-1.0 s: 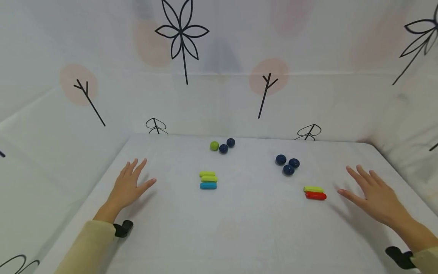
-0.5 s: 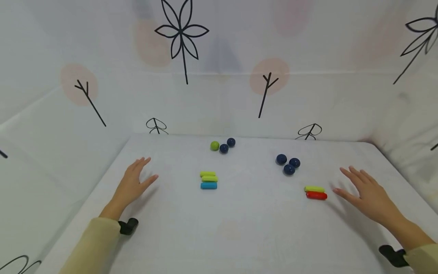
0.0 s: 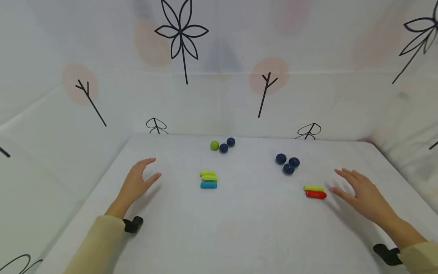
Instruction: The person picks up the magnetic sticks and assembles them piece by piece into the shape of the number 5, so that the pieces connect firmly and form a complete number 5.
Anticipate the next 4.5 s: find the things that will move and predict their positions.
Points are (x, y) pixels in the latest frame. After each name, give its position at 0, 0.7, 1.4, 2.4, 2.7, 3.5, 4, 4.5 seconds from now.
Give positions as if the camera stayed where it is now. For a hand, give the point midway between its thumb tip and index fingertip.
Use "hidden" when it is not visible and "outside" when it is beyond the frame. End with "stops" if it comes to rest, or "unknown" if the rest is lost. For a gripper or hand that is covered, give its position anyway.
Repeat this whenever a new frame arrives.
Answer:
left hand: (162, 168) (169, 169) (176, 168) (186, 167) (188, 167) (194, 167) (201, 168) (206, 168)
right hand: (340, 180) (332, 180) (328, 180) (320, 181) (315, 181) (309, 180) (306, 180) (302, 179)

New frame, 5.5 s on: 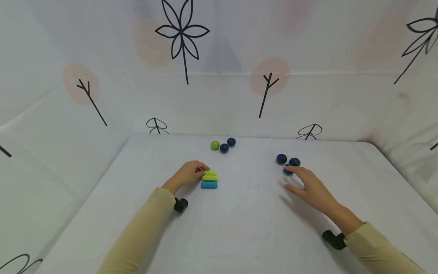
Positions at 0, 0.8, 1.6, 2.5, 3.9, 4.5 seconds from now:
lime green magnetic stick: (209, 173) (215, 170) (238, 176) (247, 181) (250, 186) (250, 185)
left hand: (213, 172) (220, 170) (241, 175) (251, 180) (254, 184) (254, 184)
right hand: (292, 179) (289, 177) (287, 176) (283, 176) (284, 172) (288, 170)

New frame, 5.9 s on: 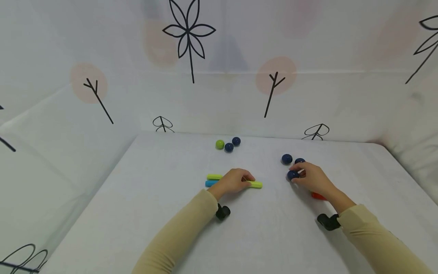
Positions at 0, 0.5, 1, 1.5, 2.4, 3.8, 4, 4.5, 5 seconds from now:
dark blue magnetic ball: (293, 176) (286, 178) (279, 179) (272, 183) (268, 186) stops
left hand: (259, 184) (259, 184) (259, 184) (259, 184) (259, 183) (247, 173) (245, 171) (241, 163) (238, 156)
right hand: (298, 178) (292, 179) (285, 181) (278, 184) (275, 187) stops

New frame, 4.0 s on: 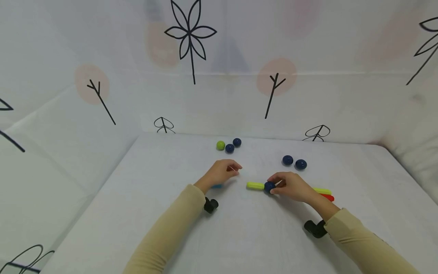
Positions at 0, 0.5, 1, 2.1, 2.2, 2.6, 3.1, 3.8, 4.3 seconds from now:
dark blue magnetic ball: (229, 148) (229, 148) (229, 148) (229, 148) (229, 148) (230, 150) (232, 155) (232, 163) (236, 170)
left hand: (246, 171) (241, 164) (239, 157) (237, 146) (238, 146) (238, 149) (241, 154) (241, 162) (245, 170)

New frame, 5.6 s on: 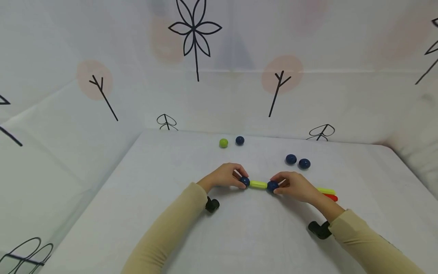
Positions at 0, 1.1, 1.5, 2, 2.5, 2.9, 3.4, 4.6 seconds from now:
lime green magnetic stick: (222, 176) (222, 176) (222, 176) (219, 176) (221, 169) (222, 170) (226, 176) (241, 197)
left hand: (252, 183) (231, 171) (227, 175) (226, 175) (228, 167) (230, 167) (234, 173) (248, 195)

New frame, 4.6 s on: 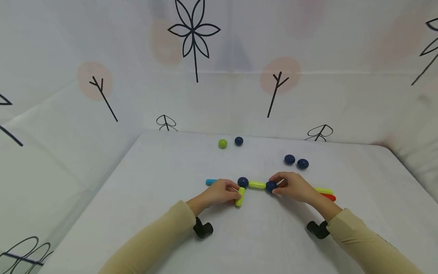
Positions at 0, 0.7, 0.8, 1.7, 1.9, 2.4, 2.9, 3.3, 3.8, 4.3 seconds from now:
left hand: (247, 195) (247, 194) (247, 194) (240, 184) (239, 180) (232, 165) (226, 153) (226, 146) (228, 141) (231, 142)

